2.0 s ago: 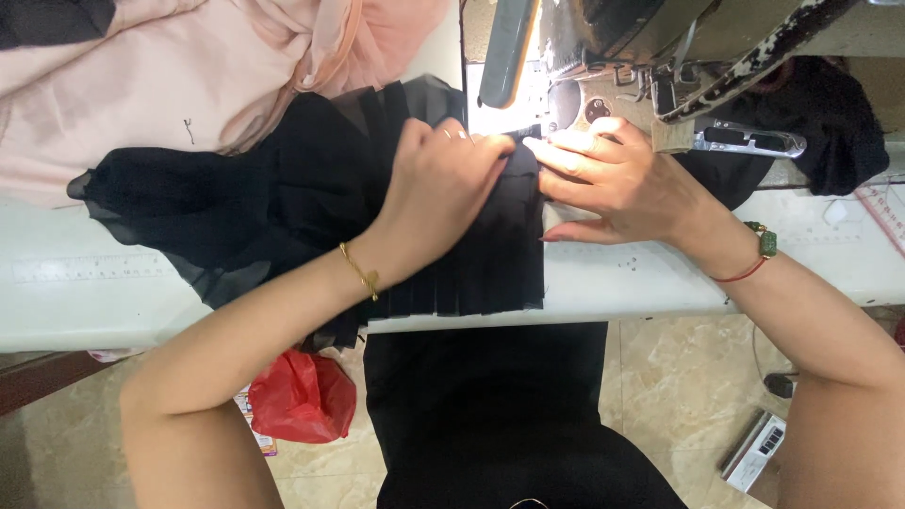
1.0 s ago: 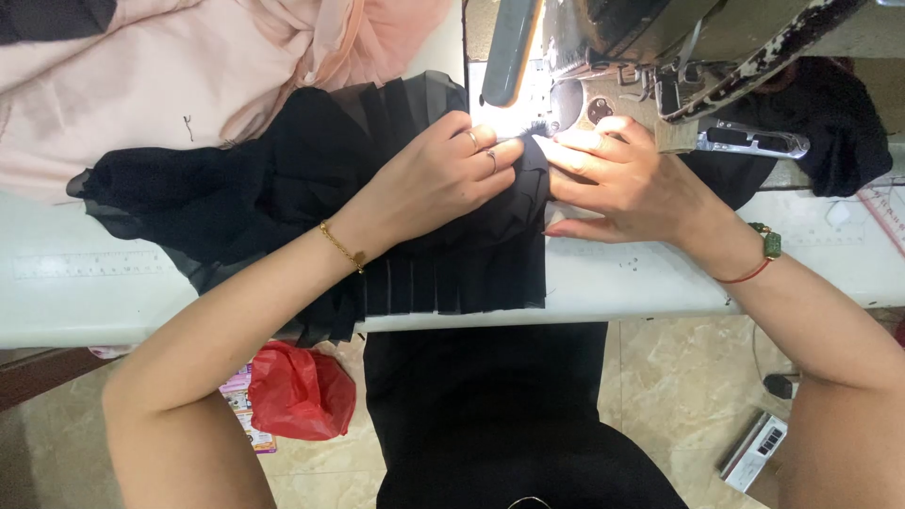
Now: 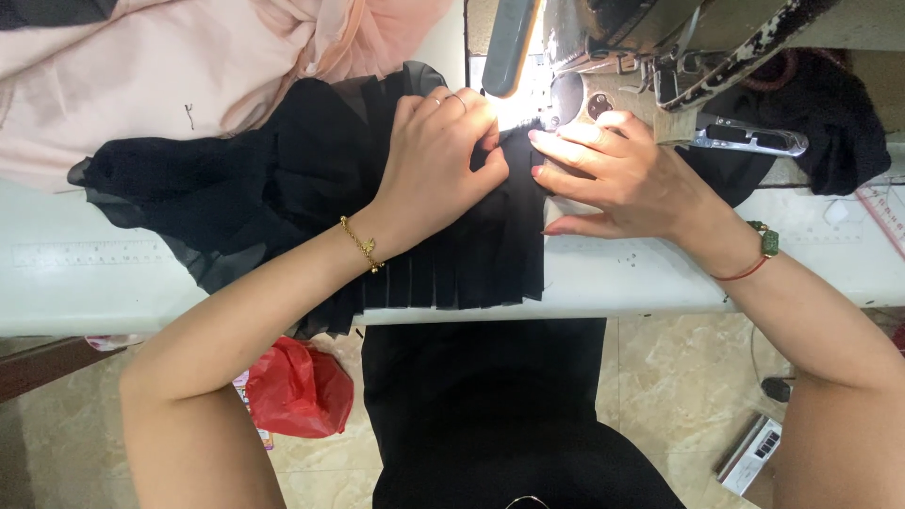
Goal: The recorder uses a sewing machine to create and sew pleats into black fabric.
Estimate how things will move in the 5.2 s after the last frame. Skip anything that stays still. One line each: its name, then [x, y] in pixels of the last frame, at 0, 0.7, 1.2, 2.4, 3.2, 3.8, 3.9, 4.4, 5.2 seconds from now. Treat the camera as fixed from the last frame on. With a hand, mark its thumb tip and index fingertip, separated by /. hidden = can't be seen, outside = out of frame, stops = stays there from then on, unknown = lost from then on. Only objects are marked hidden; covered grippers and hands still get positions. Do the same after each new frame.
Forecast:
black pleated chiffon fabric: [346, 194] [350, 193] [344, 189] [342, 190] [346, 191] [345, 189] [344, 189] [341, 189] [369, 215]
left hand: [498, 157]/[477, 153] [507, 211]/[513, 166] [507, 228]/[515, 154] [495, 230]/[491, 164] [502, 242]/[514, 148] [499, 237]/[514, 141] [498, 236]/[514, 139] [493, 238]/[510, 142] [513, 269]/[523, 178]
right hand: [548, 229]/[543, 175] [550, 229]/[546, 173] [556, 224]/[552, 162] [547, 222]/[548, 172] [550, 224]/[543, 172] [552, 236]/[544, 178] [553, 238]/[544, 178] [555, 234]/[555, 179] [551, 134]/[554, 127]

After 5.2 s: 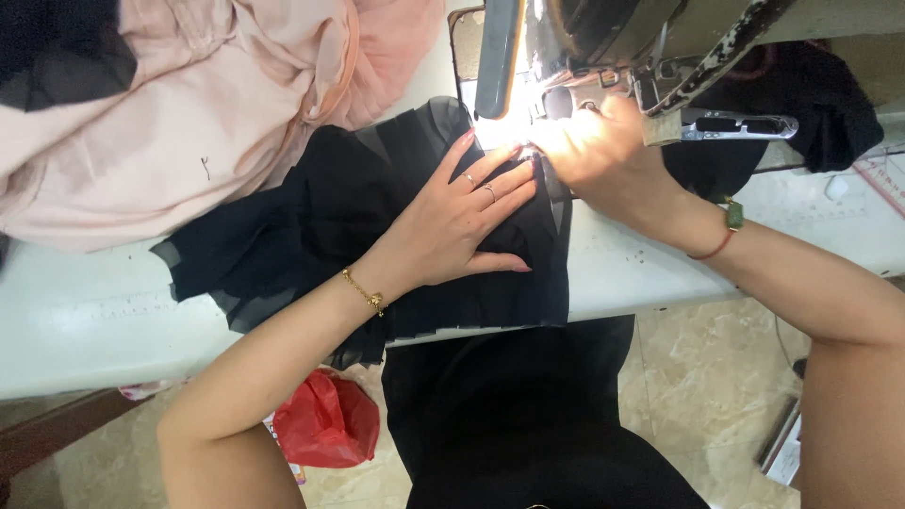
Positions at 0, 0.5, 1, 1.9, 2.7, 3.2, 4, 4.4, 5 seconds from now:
left hand: [527, 273]/[528, 184] [525, 270]/[528, 183] [526, 268]/[529, 186] [525, 263]/[530, 183] [517, 247]/[517, 165] [518, 246]/[520, 163] [518, 245]/[522, 156] [521, 244]/[524, 155] [523, 250]/[521, 164]
right hand: [551, 140]/[553, 134] [567, 156]/[582, 157] [560, 113]/[558, 93] [582, 166]/[586, 172] [606, 149]/[602, 118] [568, 178]/[552, 165] [571, 190]/[550, 172] [569, 193]/[549, 172] [562, 169]/[527, 171]

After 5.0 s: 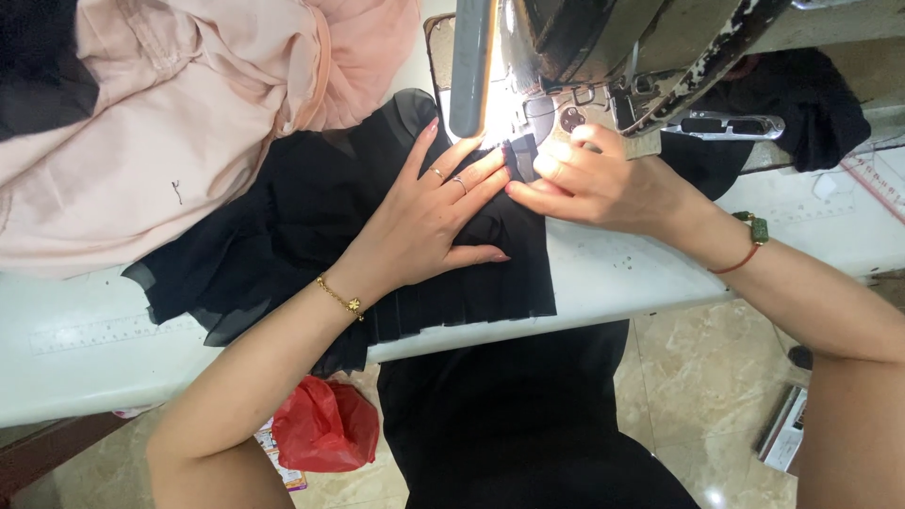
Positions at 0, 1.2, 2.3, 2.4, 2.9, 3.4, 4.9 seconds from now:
left hand: [507, 260]/[503, 173] [504, 262]/[505, 169] [506, 261]/[504, 174] [506, 263]/[509, 174] [506, 260]/[505, 174] [504, 262]/[507, 175] [515, 244]/[491, 146]
right hand: [546, 176]/[510, 180] [548, 180]/[534, 161] [538, 193]/[519, 176] [540, 190]/[532, 164] [528, 230]/[515, 214] [530, 205]/[520, 158] [537, 190]/[529, 147]

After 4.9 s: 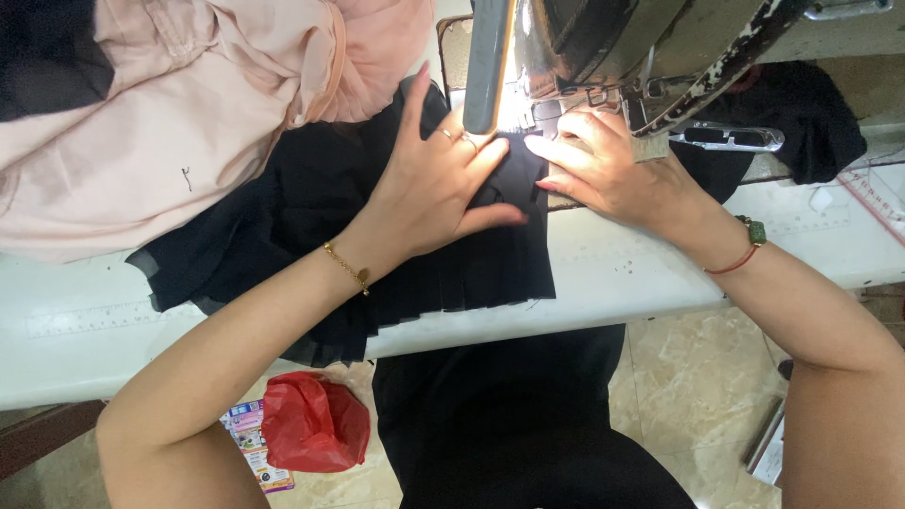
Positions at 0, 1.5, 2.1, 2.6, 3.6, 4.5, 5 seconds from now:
black pleated chiffon fabric: [361, 225] [352, 225] [351, 225] [353, 226] [348, 223] [339, 221] [339, 224]
left hand: [521, 237]/[500, 139] [480, 159]/[510, 148] [499, 211]/[500, 140] [499, 201]/[497, 130] [495, 193]/[511, 163] [516, 244]/[506, 154] [516, 245]/[508, 154]
right hand: [543, 185]/[538, 143] [541, 187]/[535, 145] [540, 182]/[538, 140] [538, 181]/[533, 131] [570, 138]/[576, 112] [572, 124]/[556, 106] [571, 122]/[558, 104]

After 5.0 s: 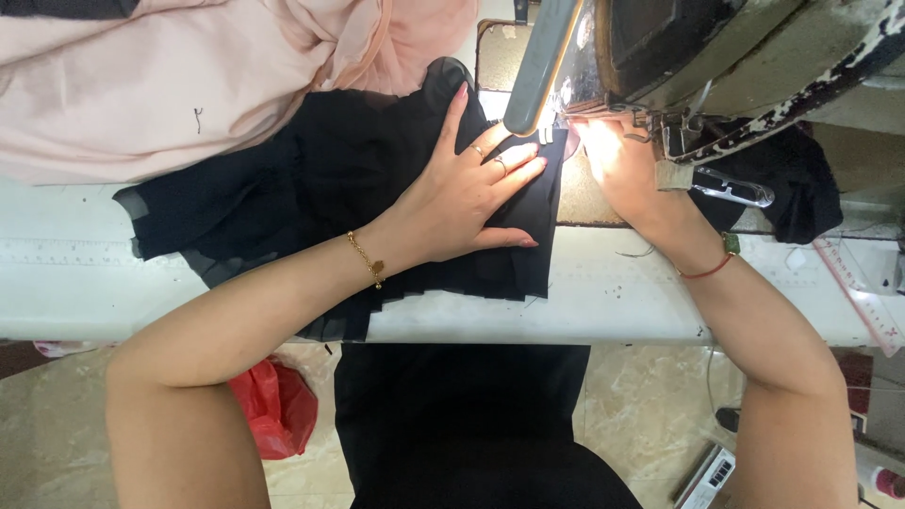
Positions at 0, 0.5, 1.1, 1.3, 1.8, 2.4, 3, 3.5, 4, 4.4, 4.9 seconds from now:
left hand: [535, 249]/[541, 159] [535, 245]/[542, 160] [534, 242]/[542, 153] [531, 244]/[537, 154] [532, 245]/[537, 157] [532, 248]/[540, 157] [505, 228]/[487, 166] [442, 163]/[428, 158] [528, 288]/[532, 199] [467, 178]/[497, 153] [478, 126]/[472, 124]
right hand: [595, 143]/[586, 124] [588, 135]/[578, 119] [649, 207]/[666, 205] [850, 239]/[870, 229] [847, 221]/[873, 200] [845, 234]/outside [650, 223]/[641, 195] [564, 201]/[557, 193] [562, 214]/[563, 200] [576, 200]/[580, 182] [552, 229]/[554, 184]

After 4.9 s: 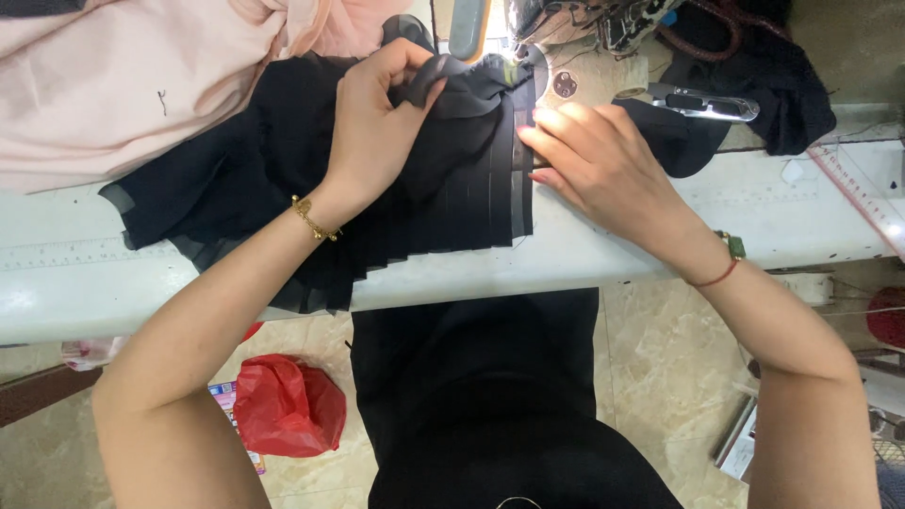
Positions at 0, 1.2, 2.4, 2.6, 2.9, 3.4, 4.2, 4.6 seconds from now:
left hand: [440, 80]/[433, 79] [432, 108]/[419, 99] [482, 149]/[484, 123] [507, 178]/[505, 162] [493, 176]/[511, 159] [488, 174]/[512, 157] [507, 179]/[505, 178] [466, 146]/[466, 117]
right hand: [532, 180]/[526, 132] [543, 197]/[517, 155] [536, 224]/[512, 181] [535, 225]/[525, 191] [533, 225]/[528, 193] [536, 224]/[529, 193] [555, 146]/[550, 116] [546, 183]/[541, 147]

